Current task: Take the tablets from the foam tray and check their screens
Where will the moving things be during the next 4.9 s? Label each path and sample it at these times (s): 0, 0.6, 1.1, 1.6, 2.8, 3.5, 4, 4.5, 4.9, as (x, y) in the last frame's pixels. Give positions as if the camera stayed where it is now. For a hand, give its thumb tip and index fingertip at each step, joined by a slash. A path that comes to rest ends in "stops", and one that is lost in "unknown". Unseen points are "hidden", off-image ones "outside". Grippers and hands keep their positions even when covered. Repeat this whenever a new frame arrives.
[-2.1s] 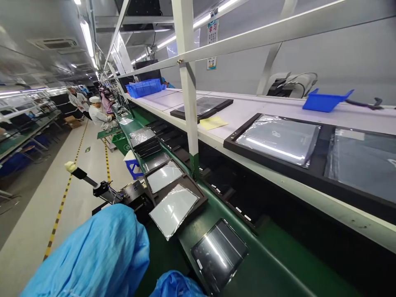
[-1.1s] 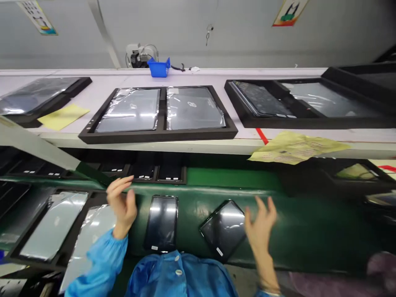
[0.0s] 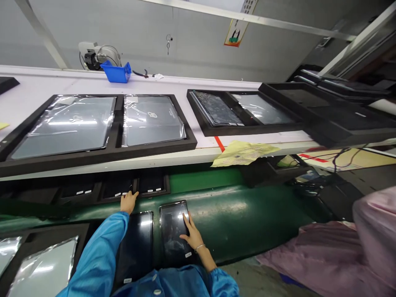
black foam tray: (136, 186) (146, 192) (151, 214) (153, 238) (112, 251) stops
black-screened tablet with white label: (176, 233) (172, 235) (174, 247) hidden hidden hidden hidden hidden hidden
blue tablet in plastic film: (119, 186) (127, 195) (130, 216) (131, 237) (108, 247) (142, 266) (141, 276) (145, 254) (144, 247)
blue tablet in plastic film: (152, 181) (164, 185) (170, 202) (174, 228) (202, 224) (195, 252) (198, 258) (191, 262) (190, 267)
left hand: (137, 199)/(136, 194) (150, 208)/(152, 207) (155, 234)/(159, 232) (154, 261)/(160, 257) (105, 233)/(108, 220) (126, 260)/(131, 241) (134, 267)/(138, 249) (147, 260)/(147, 234) (153, 270)/(150, 237)
right hand: (183, 238)/(184, 214) (186, 219)/(187, 215) unknown

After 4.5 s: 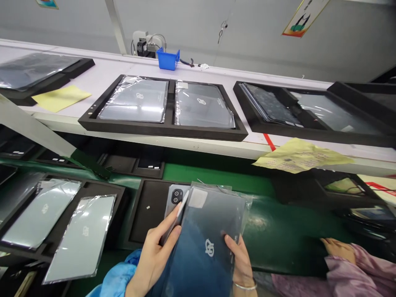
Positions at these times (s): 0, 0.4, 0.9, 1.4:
blue tablet in plastic film: (208, 246) (207, 249) (202, 251) (201, 252)
left hand: (178, 226)/(177, 206) (182, 236)/(182, 209) (180, 236)/(166, 202) (176, 237)/(162, 210)
right hand: (225, 234)/(224, 227) (225, 237)/(225, 231) (223, 241)/(225, 230) (222, 243)/(224, 222)

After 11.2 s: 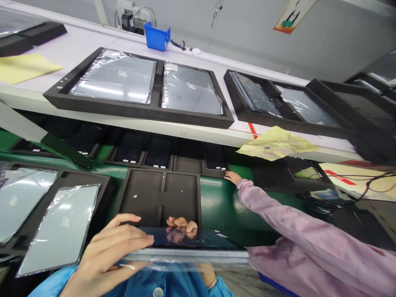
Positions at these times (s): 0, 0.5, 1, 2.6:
blue tablet in plastic film: (183, 241) (180, 241) (169, 215) (148, 229)
blue tablet in plastic film: (186, 257) (183, 257) (200, 222) (195, 233)
left hand: (144, 258)/(153, 243) (138, 252)/(150, 238) (153, 198)/(147, 180) (135, 222)/(131, 194)

